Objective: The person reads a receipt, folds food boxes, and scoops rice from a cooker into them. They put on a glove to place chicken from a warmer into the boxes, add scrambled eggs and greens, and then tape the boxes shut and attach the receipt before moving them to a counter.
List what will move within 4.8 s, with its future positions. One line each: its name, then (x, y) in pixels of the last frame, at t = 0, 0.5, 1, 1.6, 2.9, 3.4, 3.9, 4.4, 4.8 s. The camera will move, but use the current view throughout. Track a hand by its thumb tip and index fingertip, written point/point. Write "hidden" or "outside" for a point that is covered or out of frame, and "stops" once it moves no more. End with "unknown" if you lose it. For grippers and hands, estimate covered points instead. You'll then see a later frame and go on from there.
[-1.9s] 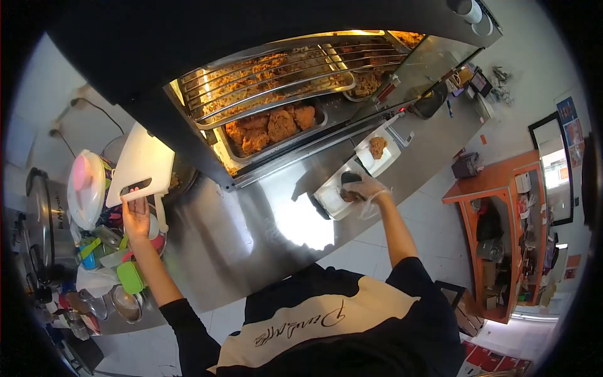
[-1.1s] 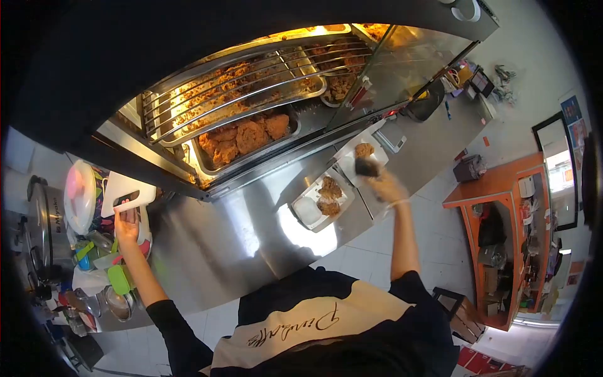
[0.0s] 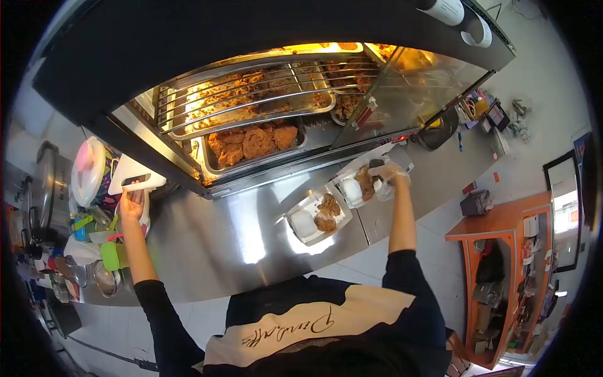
white cutting board: (135, 175) (139, 165) (134, 148) (134, 160) (137, 174) stops
black tongs: (376, 170) (365, 176) (181, 240) hidden hidden hidden hidden hidden hidden
sliding glass warmer door: (407, 94) (407, 94) (407, 94) (407, 94) (407, 94) (420, 94) (322, 114) (245, 112) (245, 112)
white paper receipt: (445, 9) (445, 9) (445, 9) (445, 9) (445, 9) (445, 9) (445, 9) (418, 103) (279, 252)
left hand: (123, 185)/(131, 181) (124, 183)/(133, 179) (112, 175)/(124, 172) (127, 211)/(127, 211) (142, 175)/(141, 173) (166, 147)/(166, 146) (418, 12)/outside (416, 127)/(420, 115) (285, 245)/(275, 251)
right hand: (369, 170)/(377, 161) (361, 178)/(365, 172) (178, 239)/(184, 228) (174, 187)/(186, 186) (148, 258)/(134, 244) (363, 118)/(366, 118) (290, 192)/(284, 166) (392, 170)/(398, 166) (383, 189)/(383, 190)

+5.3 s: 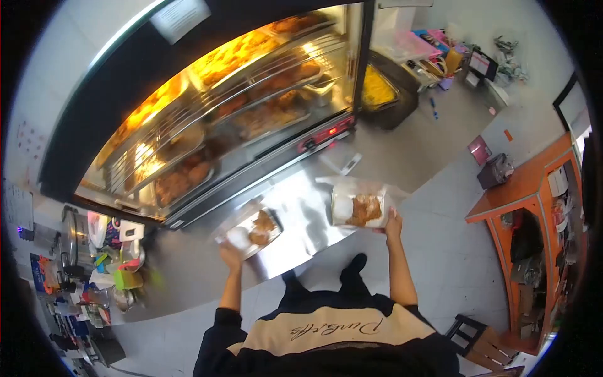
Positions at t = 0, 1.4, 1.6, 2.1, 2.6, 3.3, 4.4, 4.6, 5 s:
red and white takeaway box: (361, 206) (421, 140) stops
red and white takeaway box: (252, 232) (408, 147) stops
white paper receipt: hidden (432, 36) (429, 28) (422, 30) (431, 34) hidden (373, 124) (360, 135) (367, 136)
dark mesh food cover: (386, 90) (386, 90) (386, 90) (386, 90) (386, 90) (386, 90) (386, 90) (386, 90) (372, 91)
clear packet of greens: hidden hidden hidden hidden (392, 34) (433, 138) (423, 142) stops
left hand: (225, 240)/(228, 242) (444, 46)/(429, 30) (442, 38)/(424, 21) (434, 37)/(415, 23) (444, 43)/(425, 28) (413, 147)/(410, 159) (366, 100)/(361, 117) (343, 112)/(356, 122) (353, 109)/(360, 124)
right hand: (392, 206)/(388, 208) (433, 55)/(429, 55) (402, 40)/(399, 39) (389, 60)/(384, 54) (398, 35)/(398, 34) (431, 121)/(427, 125) (404, 83)/(403, 85) (406, 83)/(403, 90) (406, 91)/(404, 103)

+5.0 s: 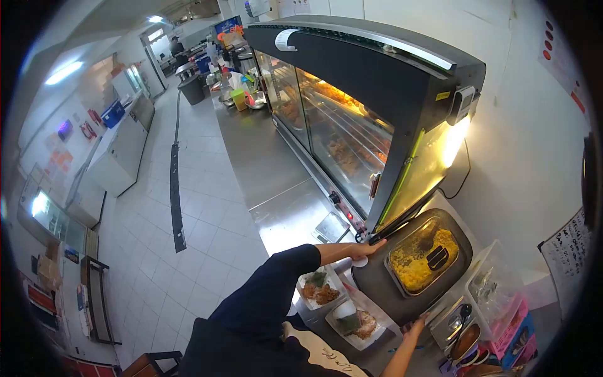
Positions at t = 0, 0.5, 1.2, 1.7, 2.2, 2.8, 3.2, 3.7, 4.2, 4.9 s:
white paper receipt: (360, 261) (363, 250) (373, 266) (374, 272) (371, 273) (373, 273) (368, 273) (369, 275) (371, 274) (373, 273)
dark mesh food cover: (417, 264) (427, 261) (474, 199) stops
black serving scoop: (427, 240) (427, 240) (427, 240) (427, 245) (436, 230) (400, 264) (414, 277) (382, 343) (380, 341) (435, 239)
left hand: (383, 239)/(376, 255) (384, 236)/(381, 249) (395, 254)/(391, 258) (392, 259)/(388, 266) (385, 262)/(385, 261) (386, 264)/(386, 261) (386, 263)/(386, 265) (387, 267)/(384, 270) (390, 266)/(384, 271) (387, 262)/(388, 258)
right hand: (430, 311)/(418, 314) (441, 329)/(438, 317) (451, 222)/(449, 221) (431, 239)/(431, 237) (434, 237)/(442, 227) (399, 268)/(404, 267) (419, 274)/(415, 276) (386, 350)/(379, 346) (383, 349)/(381, 345) (425, 245)/(438, 236)

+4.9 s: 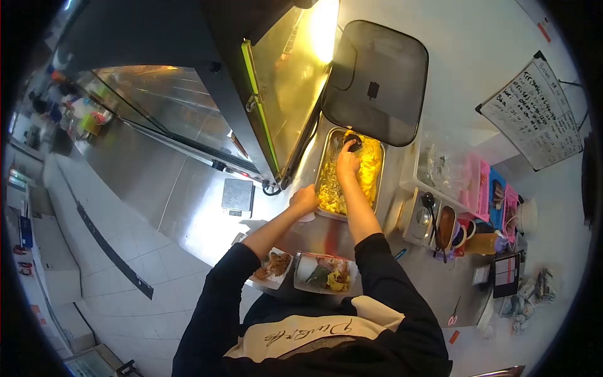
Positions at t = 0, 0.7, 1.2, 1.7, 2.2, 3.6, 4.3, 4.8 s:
white paper receipt: (307, 217) (307, 218) (307, 222) (314, 224) (313, 227) (195, 276) (212, 267) (211, 273)
black serving scoop: (352, 143) (346, 148) (343, 184) (323, 201) (331, 187) (278, 272) (339, 197) (339, 197)
left hand: (314, 198)/(313, 193) (313, 200)/(312, 193) (316, 204)/(314, 197) (318, 206)/(321, 203) (317, 213)/(321, 213) (189, 264)/(198, 254) (205, 257)/(213, 252) (204, 266)/(211, 260)
right hand: (345, 154)/(355, 139) (345, 160)/(346, 143) (346, 196)/(350, 189) (326, 211)/(331, 203) (336, 200)/(337, 190) (281, 291)/(280, 276) (353, 177)/(365, 164) (354, 123)/(357, 120)

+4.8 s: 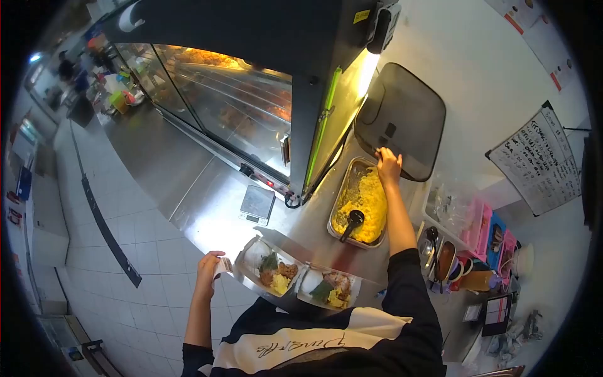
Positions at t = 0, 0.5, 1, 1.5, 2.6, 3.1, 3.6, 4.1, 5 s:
white paper receipt: (222, 268) (208, 283) (258, 324) (436, 373) (509, 269) (505, 267) (484, 316) (452, 331) (392, 348)
dark mesh food cover: (399, 123) (412, 140) (367, 203) stops
blue pen: (398, 284) (398, 284) (398, 284) (398, 284) (398, 284) (398, 284) (398, 284) (398, 284) (404, 294)
small sauce packet: hidden hidden hidden hidden hidden hidden (515, 256) (337, 296) (274, 266)
small sauce packet: hidden hidden hidden hidden hidden hidden (521, 262) (359, 311) (340, 286)
left hand: (217, 260)/(225, 255) (215, 260)/(223, 257) (268, 273)/(273, 246) (385, 348)/(421, 313) (461, 275)/(461, 253) (449, 281)/(451, 259) (445, 306)/(439, 300) (349, 318)/(355, 311) (383, 325)/(381, 320)
right hand: (377, 154)/(380, 152) (437, 171)/(432, 166) (378, 255)/(364, 254) (406, 353)/(406, 340) (502, 266)/(502, 269) (510, 272)/(511, 274) (526, 271)/(524, 268) (378, 318)/(372, 313) (406, 301)/(409, 297)

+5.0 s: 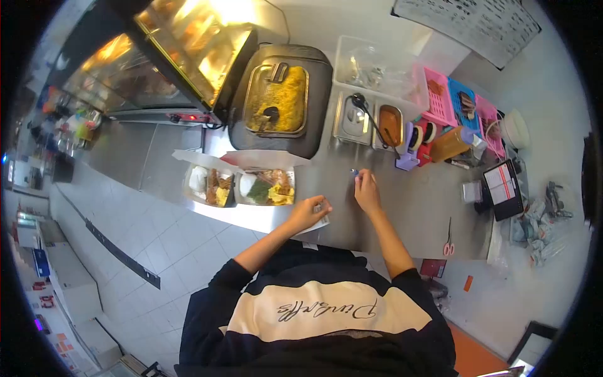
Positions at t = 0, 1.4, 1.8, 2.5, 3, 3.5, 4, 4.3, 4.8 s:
red and white takeaway box: (265, 187) (265, 187) (265, 187) (280, 193) (303, 215) (311, 213) (312, 212) (315, 210) (333, 207)
white paper receipt: (317, 217) (373, 193) stops
blue pen: (355, 173) (364, 215) (372, 217) (361, 210) (364, 196) stops
clear packet of greens: (259, 190) (259, 190) (259, 190) (272, 194) hidden hidden hidden hidden hidden
small sauce packet: (280, 185) (280, 185) (280, 185) (293, 191) hidden hidden hidden hidden hidden
left hand: (328, 207)/(326, 203) (352, 221)/(347, 193) (351, 222)/(347, 194) (315, 222)/(310, 212) (297, 238)/(286, 230) (287, 230)/(287, 226) (291, 205)/(287, 204) (296, 201)/(293, 202) (325, 209)/(320, 204)
right hand: (357, 178)/(359, 173) (359, 209)/(358, 209) (365, 211)/(363, 205) (350, 185)/(347, 172) (312, 205)/(322, 190) (338, 204)/(341, 198) (322, 186)/(328, 183) (410, 167)/(418, 169) (412, 168)/(408, 168)

